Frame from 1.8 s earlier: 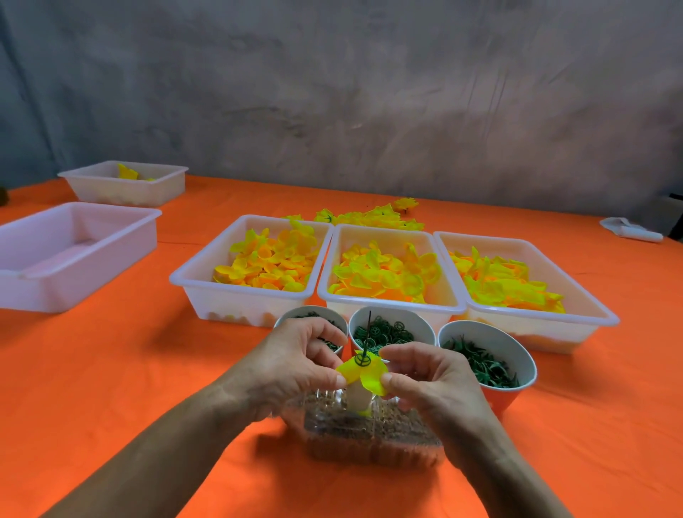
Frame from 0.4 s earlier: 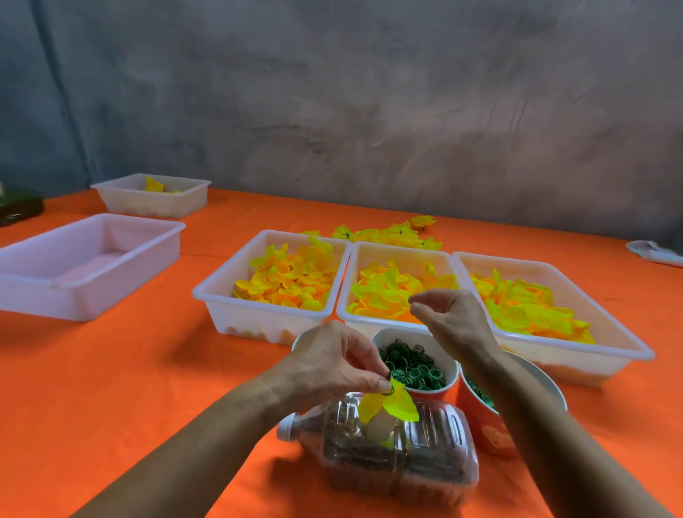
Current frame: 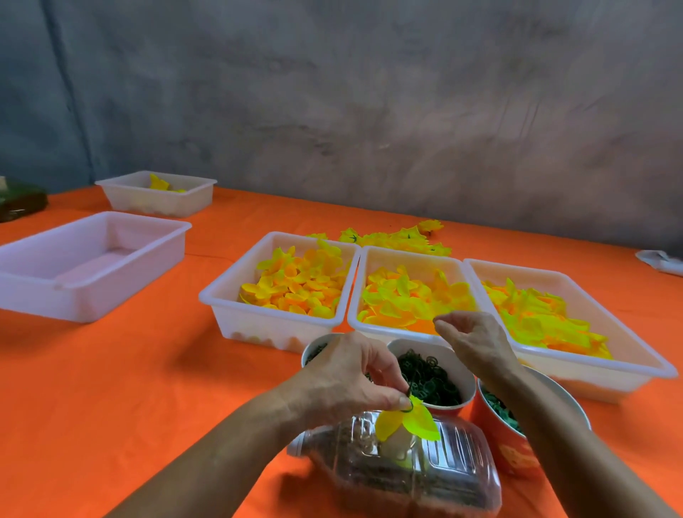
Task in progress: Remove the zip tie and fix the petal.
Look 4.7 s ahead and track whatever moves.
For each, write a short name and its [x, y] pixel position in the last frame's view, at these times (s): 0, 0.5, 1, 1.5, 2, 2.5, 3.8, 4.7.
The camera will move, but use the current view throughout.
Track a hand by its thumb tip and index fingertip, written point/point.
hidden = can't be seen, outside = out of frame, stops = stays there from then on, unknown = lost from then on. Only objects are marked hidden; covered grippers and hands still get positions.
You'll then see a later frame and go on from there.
yellow fabric four-lobed petal: hidden hidden hidden hidden hidden hidden [433, 285] [451, 286]
left hand: [412, 400]/[409, 396] [409, 402]/[408, 399] [412, 404]/[411, 402] [414, 401]/[409, 397] [410, 403]/[408, 401] [415, 409]/[409, 399] [387, 353]/[396, 353] [397, 337]/[404, 343]
right hand: [435, 321]/[431, 320] [410, 413]/[407, 403] [406, 417]/[413, 410] [417, 405]/[417, 402] [413, 390]/[409, 390] [421, 329]/[414, 324] [448, 282]/[444, 278] [454, 283]/[467, 279]

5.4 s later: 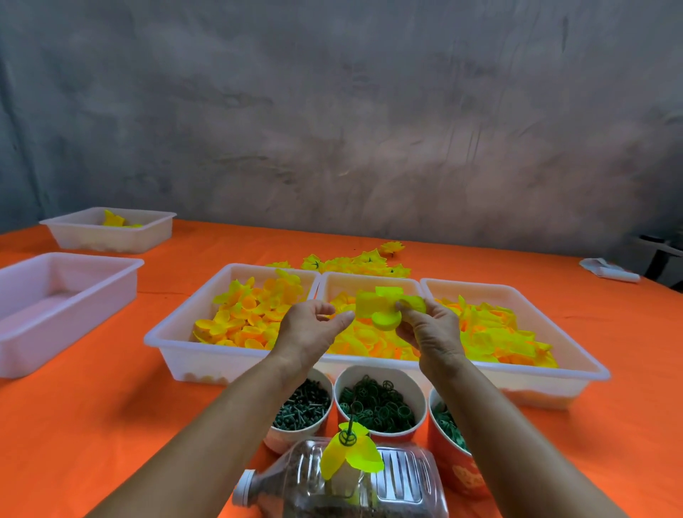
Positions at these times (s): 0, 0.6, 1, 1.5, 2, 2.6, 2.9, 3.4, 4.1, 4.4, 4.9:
yellow fabric four-lobed petal: [386, 305] [365, 305] [369, 308] [370, 313] [365, 309] [376, 322] [370, 320] [367, 329] [359, 354] [359, 359] [351, 360]
left hand: [352, 311]/[338, 308] [354, 320]/[344, 310] [359, 319]/[353, 318] [363, 305]/[354, 325] [351, 320]/[349, 313] [357, 313]/[363, 299] [355, 306]/[356, 297] [363, 333]/[360, 305] [357, 360]/[357, 340] [349, 363]/[346, 338] [348, 346]/[337, 334]
right hand: [392, 303]/[396, 299] [366, 296]/[371, 300] [366, 321]/[372, 320] [363, 314]/[370, 321] [366, 322]/[368, 311] [381, 306]/[372, 307] [373, 323]/[377, 308] [371, 332]/[360, 307] [366, 362]/[353, 329] [364, 373]/[354, 342] [358, 362]/[349, 345]

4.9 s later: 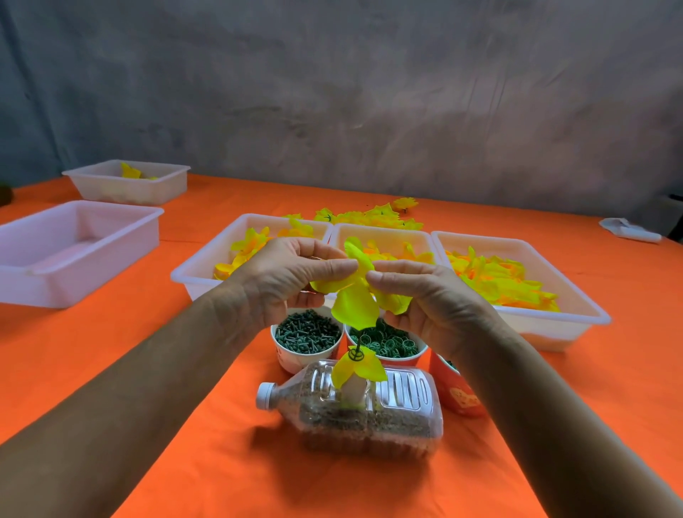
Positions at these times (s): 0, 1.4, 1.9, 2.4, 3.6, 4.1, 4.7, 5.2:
yellow fabric four-lobed petal: [361, 284] [359, 312] [362, 311] [361, 311] [362, 323] [361, 338] [360, 342] [359, 348]
left hand: [357, 270]/[348, 263] [358, 304]/[361, 291] unknown
right hand: [367, 284]/[359, 273] [359, 309]/[355, 295] [362, 311]/[362, 297] [360, 315]/[357, 296] [363, 328]/[356, 313] [360, 340]/[354, 322] [362, 346]/[356, 334] [362, 349]/[359, 332]

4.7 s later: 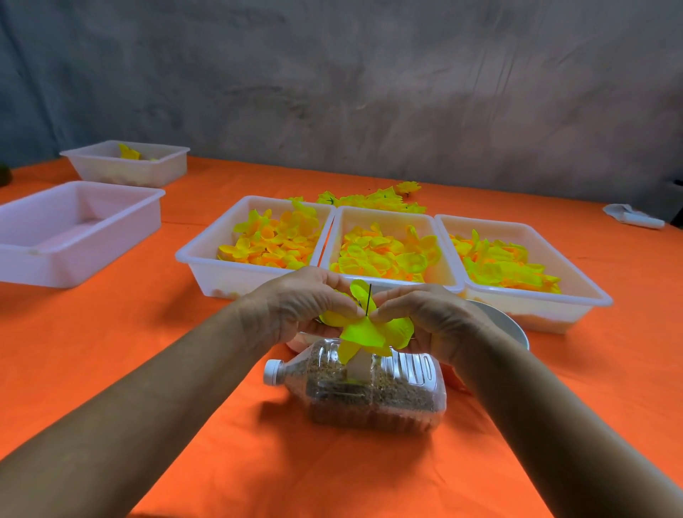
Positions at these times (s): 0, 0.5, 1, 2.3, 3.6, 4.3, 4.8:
yellow fabric four-lobed petal: [366, 320] [365, 326] [364, 330] [365, 337] stops
left hand: [363, 316]/[366, 300] [358, 323]/[361, 308] [356, 330]/[355, 310] [351, 328]/[358, 299] [373, 334]/[369, 325] stops
right hand: [368, 324]/[363, 311] [368, 327]/[365, 310] [364, 329]/[367, 309] [375, 336]/[376, 319] [394, 291]/[394, 288] [370, 267]/[372, 280] [370, 278]/[381, 278]

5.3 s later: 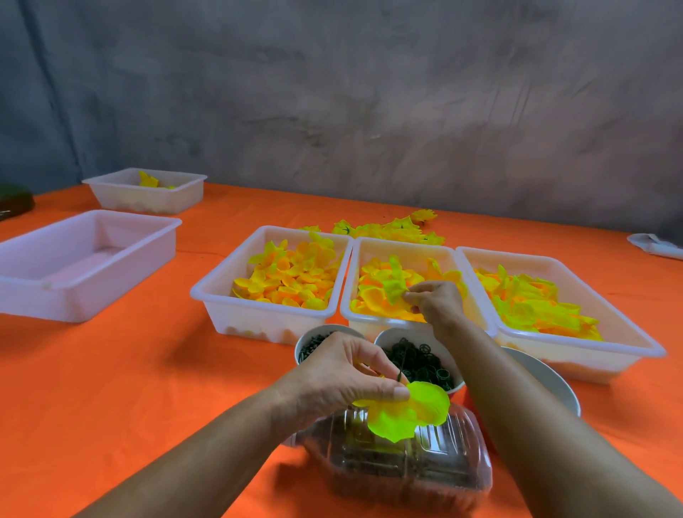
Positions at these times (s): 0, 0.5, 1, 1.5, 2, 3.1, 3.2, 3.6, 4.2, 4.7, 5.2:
yellow fabric four-lobed petal: [397, 283] [450, 271] [446, 295] [448, 309] [412, 311] [403, 331] [403, 331] [405, 339] [404, 344] [403, 347] [402, 355]
left hand: [410, 396]/[408, 387] [409, 395]/[408, 388] [397, 397]/[401, 379] [380, 307]/[395, 320] [399, 312]/[400, 297] [403, 325]/[392, 304] [403, 326]/[395, 306] [409, 341]/[402, 322] [404, 341]/[400, 325] [395, 341]/[402, 338] [395, 351]/[399, 344]
right hand: [402, 296]/[407, 294] [429, 279]/[432, 283] [431, 308]/[430, 307] [425, 323]/[425, 303] [418, 319]/[417, 276] [406, 337]/[404, 308] [406, 338]/[401, 305] [402, 342]/[397, 316] [402, 347]/[397, 322] [403, 347]/[389, 323] [401, 355]/[396, 338]

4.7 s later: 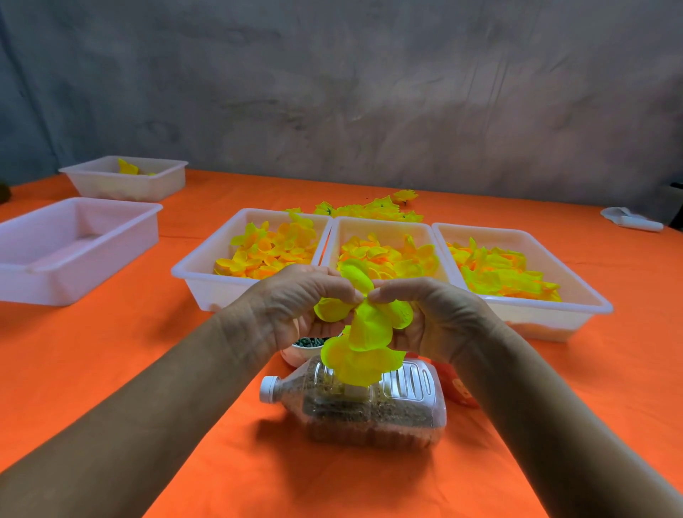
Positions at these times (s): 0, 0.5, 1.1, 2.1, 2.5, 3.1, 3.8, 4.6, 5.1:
yellow fabric four-lobed petal: [364, 305] [364, 313] [365, 318] [363, 332] [363, 336] [361, 345] [360, 349] stops
left hand: [358, 301]/[362, 296] [357, 310]/[360, 303] [360, 313]/[361, 295] [355, 330]/[359, 312] [356, 331]/[359, 314] [357, 337]/[358, 319] [355, 343]/[354, 327] stops
right hand: [363, 304]/[354, 286] [363, 313]/[359, 299] [366, 311]/[363, 297] [363, 330]/[363, 305] [362, 333]/[362, 308] [359, 338]/[362, 310] [360, 343]/[364, 317] [370, 360]/[375, 323] [370, 363]/[373, 333]

